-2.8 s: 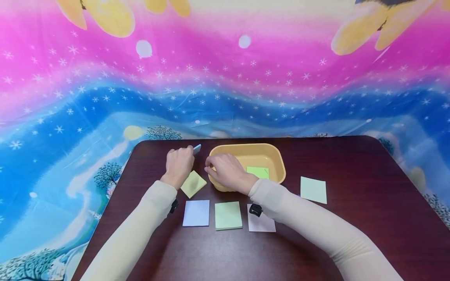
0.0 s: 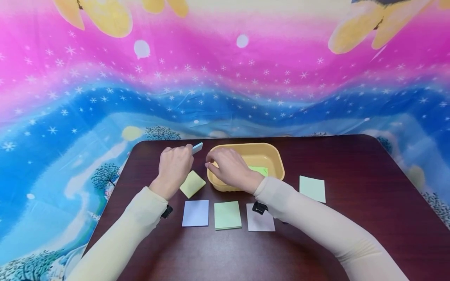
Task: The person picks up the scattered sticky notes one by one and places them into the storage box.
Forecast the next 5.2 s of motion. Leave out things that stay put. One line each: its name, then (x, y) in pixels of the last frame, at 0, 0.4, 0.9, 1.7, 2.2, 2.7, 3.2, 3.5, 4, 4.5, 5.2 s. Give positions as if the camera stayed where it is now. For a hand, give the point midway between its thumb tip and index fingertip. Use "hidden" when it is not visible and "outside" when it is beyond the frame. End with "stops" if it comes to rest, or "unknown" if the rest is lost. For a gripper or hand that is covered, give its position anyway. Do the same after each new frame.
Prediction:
pale lavender sticky note pad: (195, 149) (197, 149) (202, 148) (208, 147) (212, 147) (217, 147) (221, 148) (225, 150) (229, 151) (233, 154) (235, 158)
left hand: (190, 154) (191, 154) (195, 153) (201, 151) (205, 152) (209, 153) (213, 154) (217, 155) (221, 157) (225, 161) (227, 164)
right hand: (208, 165) (210, 165) (213, 163) (218, 161) (222, 160) (226, 161) (230, 160) (232, 160) (237, 160) (239, 160) (241, 162)

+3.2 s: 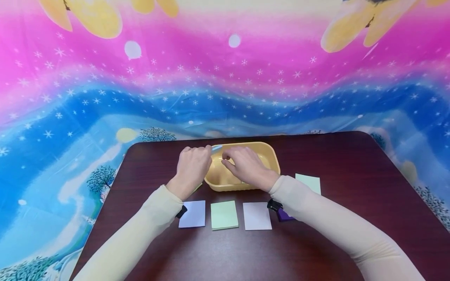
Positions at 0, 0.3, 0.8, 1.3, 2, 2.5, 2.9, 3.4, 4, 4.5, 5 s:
pale lavender sticky note pad: (214, 149) (217, 151) (220, 152) (226, 155) (227, 159) (229, 161) (228, 164) (231, 169) stops
left hand: (207, 155) (211, 156) (215, 158) (220, 162) (222, 165) (224, 167) (224, 169) (231, 171) (232, 170) stops
right hand: (224, 161) (227, 161) (232, 161) (234, 160) (236, 162) (239, 163) (238, 163) (239, 164) (239, 165) (241, 165) (243, 165)

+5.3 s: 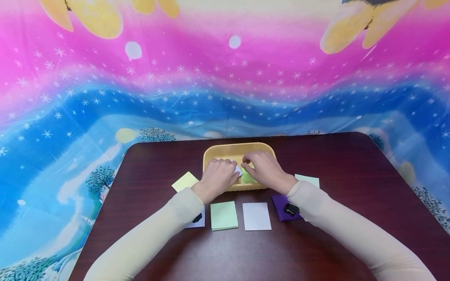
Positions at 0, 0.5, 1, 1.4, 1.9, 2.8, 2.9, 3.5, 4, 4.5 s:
left hand: (237, 172) (238, 173) (240, 174) (244, 174) (248, 176) (255, 178) (257, 178) (262, 181) (263, 184) (266, 184)
right hand: (245, 165) (249, 165) (251, 164) (254, 165) (258, 164) (266, 161) (267, 161) (274, 161) (280, 163) (287, 164)

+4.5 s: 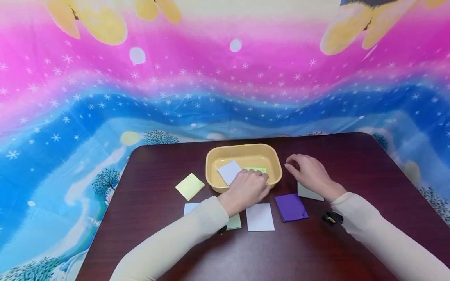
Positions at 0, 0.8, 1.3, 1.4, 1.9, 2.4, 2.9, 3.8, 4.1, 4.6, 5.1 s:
pale mint green sticky note pad: (309, 190) (309, 190) (309, 190) (309, 190) (309, 190) (309, 190) (310, 188) (310, 186) (310, 185) (311, 183) (312, 179)
left hand: (268, 185) (275, 190) (278, 190) (279, 190) (283, 194) (285, 195) (284, 196) (284, 196) (283, 196) (285, 196) (287, 193)
right hand: (289, 165) (298, 168) (303, 172) (304, 173) (308, 177) (309, 182) (309, 184) (313, 180) (314, 176) (315, 174) (317, 172)

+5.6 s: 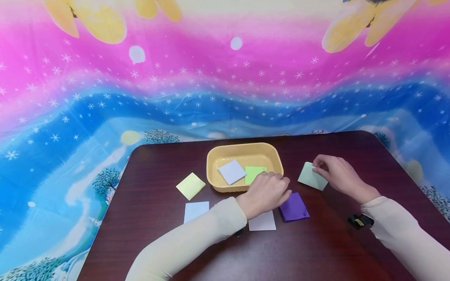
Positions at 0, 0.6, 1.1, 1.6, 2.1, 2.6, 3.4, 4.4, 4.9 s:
pale mint green sticky note pad: (313, 176) (311, 172) (310, 170) (306, 169) (303, 167) (300, 167) (294, 165) (282, 163) (276, 162)
left hand: (289, 189) (288, 185) (286, 183) (281, 182) (277, 180) (273, 180) (266, 178) (258, 176) (255, 174)
right hand: (317, 169) (315, 166) (314, 163) (311, 163) (307, 161) (304, 161) (297, 159) (284, 157) (279, 155)

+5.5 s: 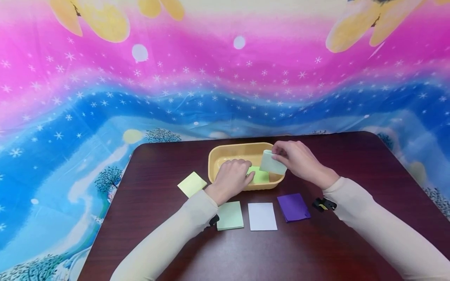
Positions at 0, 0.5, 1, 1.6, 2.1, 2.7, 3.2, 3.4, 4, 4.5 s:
pale mint green sticky note pad: (274, 162) (270, 163) (267, 165) (266, 167) (265, 170) (265, 171) (263, 171) stops
left hand: (252, 173) (250, 172) (248, 172) (246, 170) (244, 169) stops
right hand: (276, 157) (271, 157) (269, 158) (267, 161) (265, 164) (264, 162) (262, 161) (260, 161) (257, 163) (257, 163)

